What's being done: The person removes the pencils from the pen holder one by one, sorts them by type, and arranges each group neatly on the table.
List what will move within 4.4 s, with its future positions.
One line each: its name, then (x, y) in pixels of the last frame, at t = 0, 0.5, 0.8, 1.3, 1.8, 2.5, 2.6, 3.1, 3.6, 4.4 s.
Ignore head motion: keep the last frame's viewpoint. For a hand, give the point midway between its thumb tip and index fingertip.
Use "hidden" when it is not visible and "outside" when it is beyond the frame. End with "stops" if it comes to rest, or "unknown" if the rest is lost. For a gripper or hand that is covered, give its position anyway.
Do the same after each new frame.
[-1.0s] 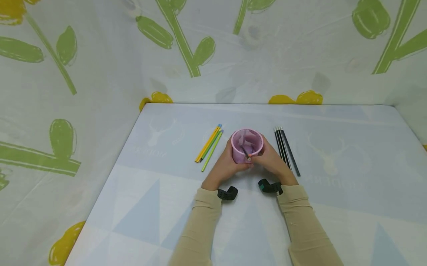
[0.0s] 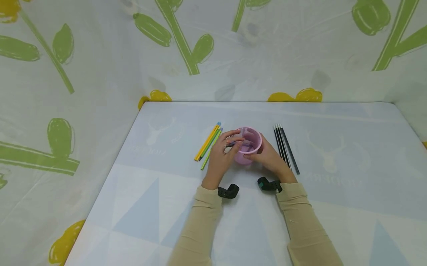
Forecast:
purple pencil with pink eraser: (239, 143) (239, 142) (237, 141) (234, 139) (234, 139) (233, 138) (231, 137) (199, 131) (178, 137) (217, 139)
left hand: (242, 142) (236, 140) (235, 140) (231, 138) (234, 140) (235, 141) (233, 140) (190, 125) (171, 128) (216, 144)

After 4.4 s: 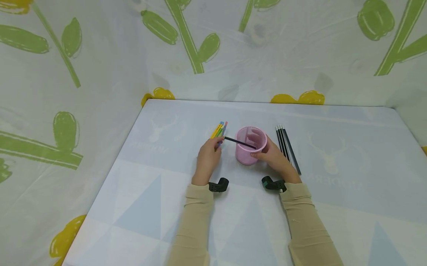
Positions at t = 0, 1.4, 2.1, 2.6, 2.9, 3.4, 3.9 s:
purple pencil with pink eraser: (221, 137) hidden (221, 147) stops
left hand: (220, 143) (224, 137) (242, 141) stops
right hand: (251, 143) (251, 143) (251, 143) (252, 142) (257, 139) (266, 128) (250, 134)

